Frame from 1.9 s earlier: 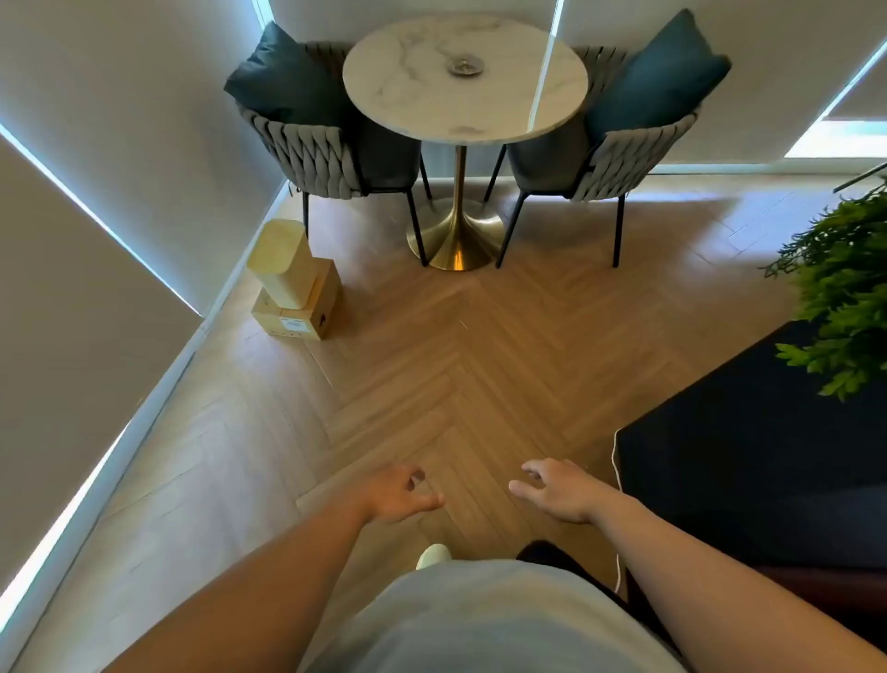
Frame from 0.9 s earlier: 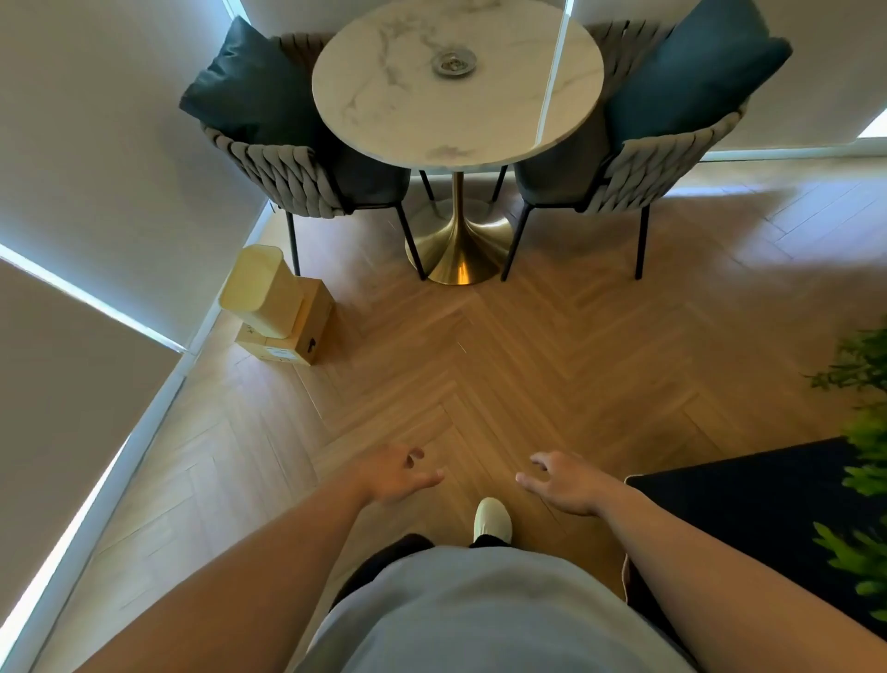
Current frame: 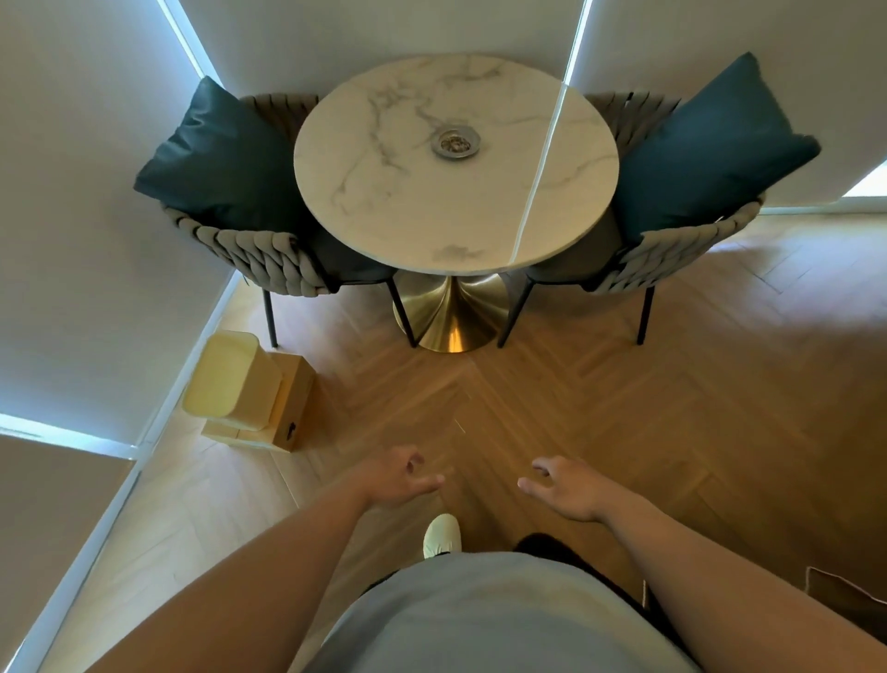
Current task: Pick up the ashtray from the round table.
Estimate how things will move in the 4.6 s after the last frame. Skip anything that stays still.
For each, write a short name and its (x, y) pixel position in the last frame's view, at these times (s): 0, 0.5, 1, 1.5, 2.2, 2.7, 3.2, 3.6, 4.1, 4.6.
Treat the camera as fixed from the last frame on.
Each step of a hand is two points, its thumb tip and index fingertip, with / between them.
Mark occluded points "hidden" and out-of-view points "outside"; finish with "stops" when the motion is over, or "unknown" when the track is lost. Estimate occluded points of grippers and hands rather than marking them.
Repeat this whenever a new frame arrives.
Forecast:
left hand: (443, 476)/(424, 460) (440, 391)/(421, 385) (469, 295)/(448, 302) (463, 240)/(446, 253) (436, 186)/(426, 200) (438, 161)/(427, 160) (438, 150)/(429, 129) (441, 152)/(436, 130) stops
right hand: (516, 478)/(531, 458) (504, 382)/(516, 374) (519, 290)/(528, 288) (512, 240)/(521, 245) (468, 196)/(481, 204) (479, 153)/(489, 156) (470, 147)/(479, 140) (467, 152)/(473, 135) stops

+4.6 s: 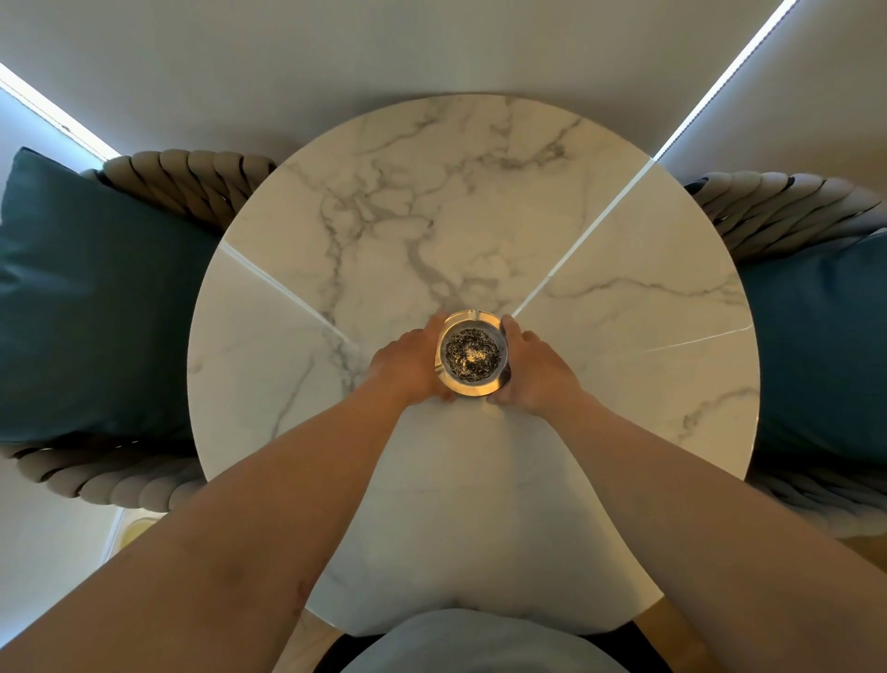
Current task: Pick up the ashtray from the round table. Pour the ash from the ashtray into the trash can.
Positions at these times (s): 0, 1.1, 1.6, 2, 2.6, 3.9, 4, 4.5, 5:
round metal ashtray: (471, 354) (477, 406) (478, 463) (475, 495) (465, 536) outside outside outside outside
left hand: (457, 397)/(448, 317) (462, 465)/(447, 374) (463, 528)/(447, 430) (460, 562)/(444, 459) (443, 606)/(437, 501) outside outside outside outside
right hand: (487, 402)/(505, 319) (491, 464)/(512, 364) (497, 525)/(514, 418) (495, 555)/(510, 448) (479, 600)/(502, 496) outside outside outside outside

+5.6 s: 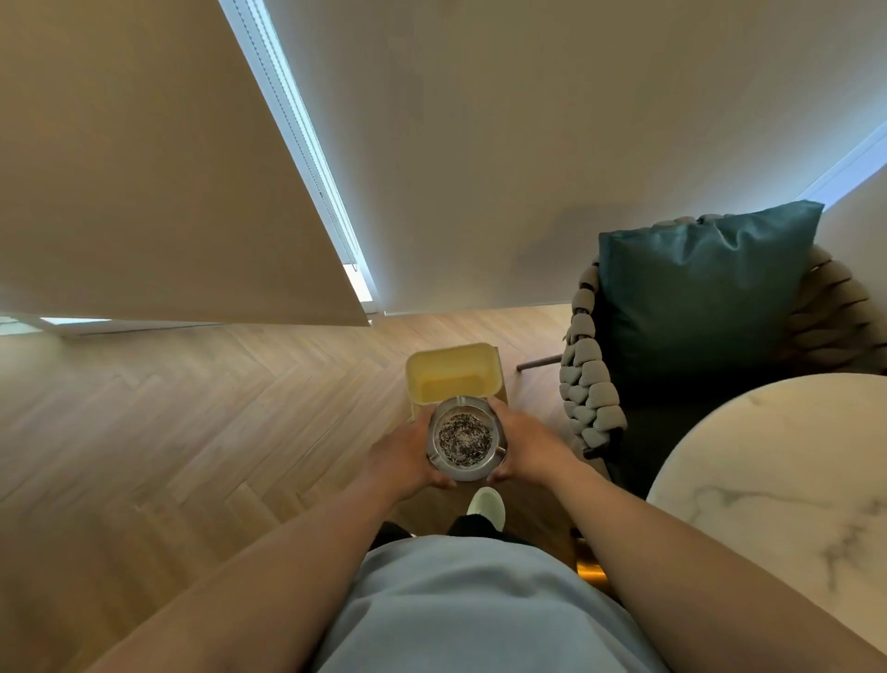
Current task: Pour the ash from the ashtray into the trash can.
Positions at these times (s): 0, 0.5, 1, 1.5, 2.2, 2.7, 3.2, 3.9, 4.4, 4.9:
round metal ashtray: (466, 438) (455, 397) (450, 367) (452, 374) (460, 358) (454, 369) (466, 360) (467, 365) (452, 378) (438, 386)
left hand: (463, 489)/(442, 405) (451, 438)/(430, 370) (445, 396)/(430, 344) (446, 396)/(433, 353) (433, 404)/(420, 343) (433, 405)/(420, 344) (435, 402)/(420, 343) (435, 395)/(425, 345) (441, 395)/(431, 356) (429, 409)/(422, 364)
right hand: (484, 487)/(482, 403) (477, 406)/(491, 378) (474, 378)/(471, 379) (470, 381)/(469, 383) (475, 366)/(474, 365) (473, 381)/(471, 375) (480, 372)/(479, 368) (481, 375)/(482, 375) (471, 386)/(470, 387) (460, 394)/(457, 392)

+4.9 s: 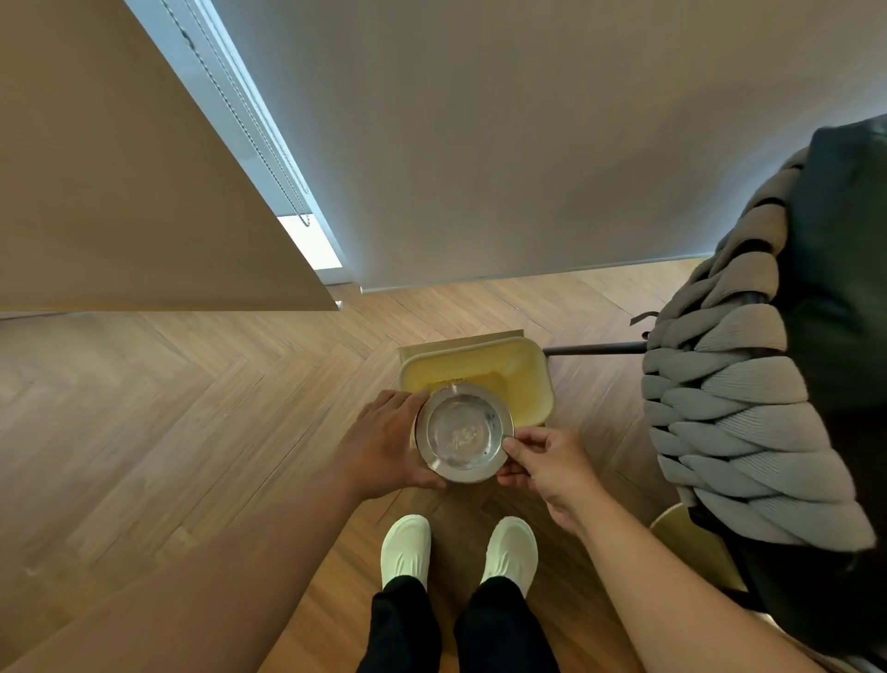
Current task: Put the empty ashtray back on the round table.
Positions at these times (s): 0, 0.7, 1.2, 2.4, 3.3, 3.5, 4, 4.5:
round metal ashtray: (464, 433) (423, 551) outside hidden outside outside outside outside
left hand: (452, 486)/(431, 389) outside/(375, 480) outside/(400, 616) unknown
right hand: (503, 444)/(499, 443) (486, 642)/(484, 493) outside unknown

